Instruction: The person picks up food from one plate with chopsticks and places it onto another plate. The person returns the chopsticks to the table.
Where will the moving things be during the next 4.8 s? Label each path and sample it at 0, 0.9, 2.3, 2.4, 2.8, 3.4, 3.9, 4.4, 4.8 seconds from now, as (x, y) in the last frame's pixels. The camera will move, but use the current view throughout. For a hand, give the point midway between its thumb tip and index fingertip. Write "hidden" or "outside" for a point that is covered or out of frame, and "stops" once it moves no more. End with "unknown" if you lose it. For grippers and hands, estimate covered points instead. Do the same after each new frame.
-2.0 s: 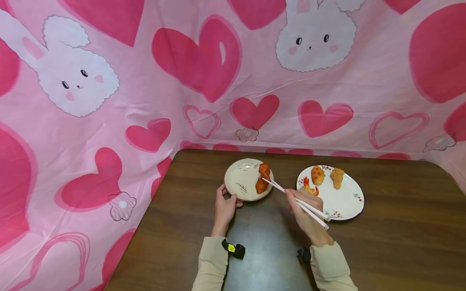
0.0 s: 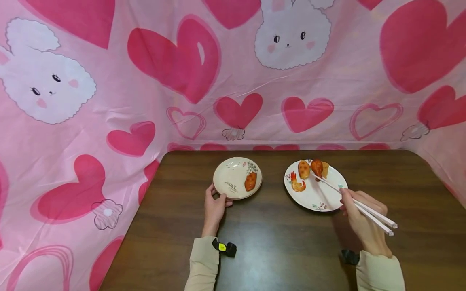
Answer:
pair of white chopsticks: (355, 204) (352, 204) (353, 203) (353, 203) (353, 202) (355, 202) (360, 201) (339, 200) (294, 188)
reddish-brown chicken drumstick: (317, 170) (315, 180) (315, 184) stops
right hand: (344, 197) (342, 200) (343, 197) (343, 197) (344, 197) (346, 196) (350, 196) (323, 192) (286, 183)

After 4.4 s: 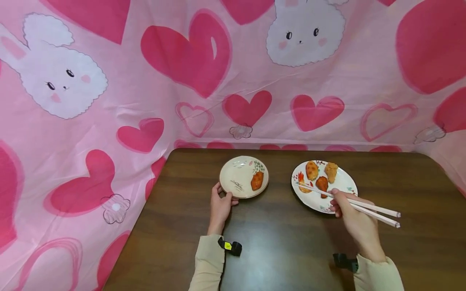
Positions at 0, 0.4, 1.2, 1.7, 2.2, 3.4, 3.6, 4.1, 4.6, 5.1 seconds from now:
pair of white chopsticks: (349, 202) (302, 189) (288, 181) (279, 177) (268, 172) (254, 182) (255, 179) (260, 175) (263, 177) (266, 183)
reddish-brown chicken wing: (257, 181) (257, 181) (252, 179) (247, 173) (245, 173) (235, 180) (235, 179) (238, 173) (240, 171) (243, 173)
right hand: (332, 194) (294, 184) (283, 176) (276, 173) (264, 170) (245, 185) (247, 180) (255, 173) (257, 176) (260, 181)

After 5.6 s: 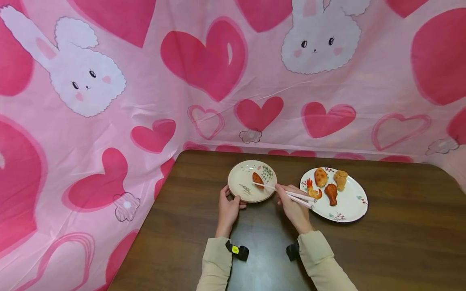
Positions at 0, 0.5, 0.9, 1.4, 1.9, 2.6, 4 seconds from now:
pair of white chopsticks: (283, 192) (285, 191) (291, 191) (288, 176) (270, 166) (290, 169) (275, 183)
reddish-brown chicken wing: (258, 180) (259, 180) (252, 190) (252, 190) (252, 190) (252, 190) (241, 188)
right hand: (277, 189) (278, 189) (282, 186) (281, 176) (268, 168) (279, 170) (269, 181)

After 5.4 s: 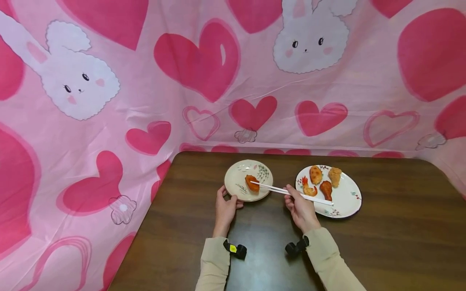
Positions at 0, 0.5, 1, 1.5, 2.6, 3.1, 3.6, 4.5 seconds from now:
pair of white chopsticks: (292, 193) (307, 196) (344, 201) (404, 217) (404, 221) (423, 226) (374, 235) (298, 250)
reddish-brown chicken wing: (252, 184) (264, 181) (294, 179) (341, 186) (343, 197) stops
right hand: (287, 188) (304, 189) (340, 192) (396, 206) (392, 211) (404, 209) unknown

